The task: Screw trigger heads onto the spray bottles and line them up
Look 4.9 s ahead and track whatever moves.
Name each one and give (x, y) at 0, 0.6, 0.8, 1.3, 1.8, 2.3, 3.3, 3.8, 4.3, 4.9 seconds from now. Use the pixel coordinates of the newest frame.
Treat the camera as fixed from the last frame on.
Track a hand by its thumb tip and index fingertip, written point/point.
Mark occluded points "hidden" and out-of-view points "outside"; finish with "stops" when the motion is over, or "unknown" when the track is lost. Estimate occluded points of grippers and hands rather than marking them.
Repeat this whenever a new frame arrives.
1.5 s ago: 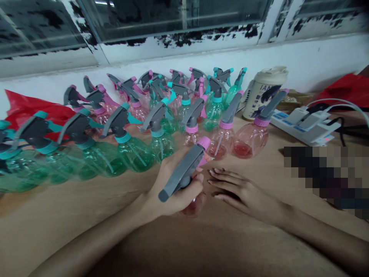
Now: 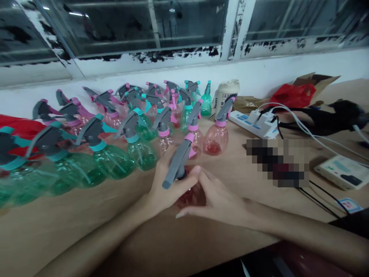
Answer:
pink spray bottle with grey trigger head: (186, 185) (254, 159) (252, 143) (240, 131) stops
green spray bottle with grey trigger head: hidden hidden hidden hidden hidden hidden outside outside outside (75, 233)
left hand: (195, 168)/(194, 151) (223, 189)/(223, 164) (203, 184)/(208, 172) (190, 185)/(195, 180) (189, 186)/(194, 183) (186, 188)/(191, 185) outside outside outside (115, 237)/(102, 208)
right hand: (183, 219)/(182, 173) (249, 175)/(251, 153) (249, 155)/(252, 139) (241, 139)/(244, 128) (237, 137)/(241, 125) (243, 142)/(252, 120) (95, 231)/(97, 232) (112, 234)/(105, 228) (110, 241)/(107, 235) (110, 274)/(115, 201)

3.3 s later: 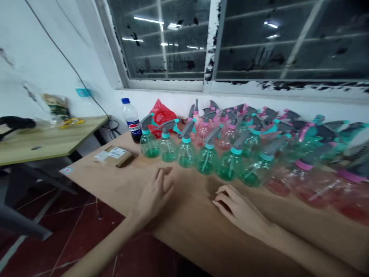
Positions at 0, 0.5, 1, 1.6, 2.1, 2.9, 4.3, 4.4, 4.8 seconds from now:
green spray bottle with grey trigger head: (149, 140) (147, 142) (136, 162) (255, 201) (353, 226) hidden (364, 197) (361, 196) (361, 196)
left hand: (172, 181)/(171, 170) (149, 140)/(147, 135) (146, 163)/(135, 151) (262, 223)/(238, 190) (367, 238)/(335, 199) unknown
right hand: (220, 202)/(216, 203) (224, 213)/(215, 203) (227, 218)/(219, 210) (249, 248)/(248, 191) (311, 258)/(302, 198) (308, 252)/(292, 194) (315, 243)/(298, 205) (314, 241)/(297, 204) (313, 246)/(298, 204)

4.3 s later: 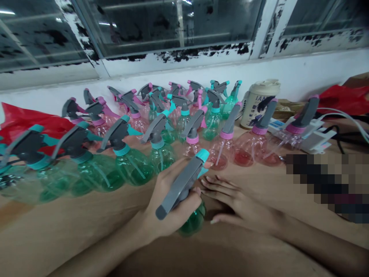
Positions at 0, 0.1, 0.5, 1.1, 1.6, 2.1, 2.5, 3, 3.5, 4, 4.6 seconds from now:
left hand: (197, 189)/(203, 184) (198, 188)/(200, 189) (196, 189)/(196, 192) (197, 187)/(198, 188) (194, 187)/(204, 180) (196, 187)/(199, 185) (194, 186)/(200, 183) (196, 186)/(201, 182) (197, 184)/(199, 187) stops
right hand: (216, 224)/(202, 190) (216, 222)/(202, 189) (217, 227)/(204, 187) (216, 211)/(204, 190) (215, 209)/(204, 189) unknown

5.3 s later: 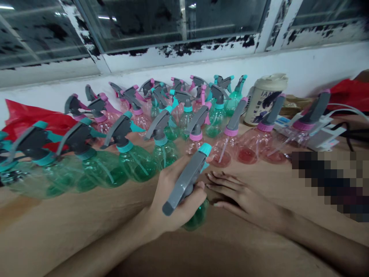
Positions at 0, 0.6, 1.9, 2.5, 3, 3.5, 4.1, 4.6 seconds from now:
green spray bottle with grey trigger head: (190, 197) (191, 195) (193, 193) (178, 207) (12, 269) outside outside (0, 192)
green spray bottle with grey trigger head: (16, 178) (16, 178) (16, 178) (16, 178) (16, 178) (16, 178) (28, 188) (16, 198)
left hand: (200, 183)/(206, 181) (200, 180)/(202, 182) (214, 185)/(206, 159) (192, 204)/(189, 195) outside/(5, 247) outside outside outside
right hand: (218, 206)/(207, 186) (219, 206)/(207, 186) (219, 206)/(208, 188) (211, 210)/(198, 192) (39, 250)/(58, 220) outside/(5, 181) outside/(31, 170) outside/(17, 182)

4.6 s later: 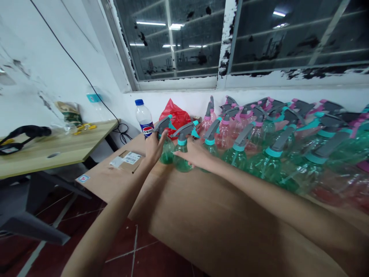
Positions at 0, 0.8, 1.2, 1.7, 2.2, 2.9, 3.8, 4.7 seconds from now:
green spray bottle with grey trigger head: (183, 151) (264, 221) (365, 234) outside outside outside outside outside
left hand: (167, 131)/(164, 135) (282, 232)/(269, 179) outside outside outside outside outside outside
right hand: (175, 152)/(182, 141) (266, 251)/(248, 201) outside/(345, 217) outside/(363, 214) outside/(360, 217) outside/(360, 218) outside/(363, 216) outside/(367, 216)

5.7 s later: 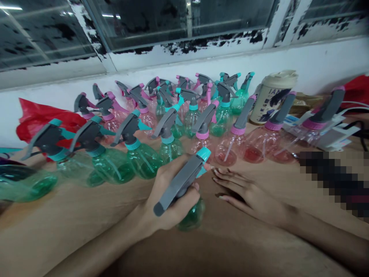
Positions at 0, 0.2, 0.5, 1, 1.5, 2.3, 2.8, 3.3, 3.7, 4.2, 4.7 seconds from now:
green spray bottle with grey trigger head: (186, 197) (186, 197) (184, 197) (184, 197) (184, 196) (184, 196) (186, 194) (186, 195) (187, 199) (119, 237) outside
left hand: (196, 186)/(198, 183) (195, 185)/(195, 185) (193, 184)/(200, 184) (195, 185)/(193, 187) (195, 184)/(190, 186) (193, 183)/(199, 179) (199, 181)/(203, 171) (205, 188)/(198, 183) (201, 201)/(193, 179) (128, 244)/(131, 211) outside

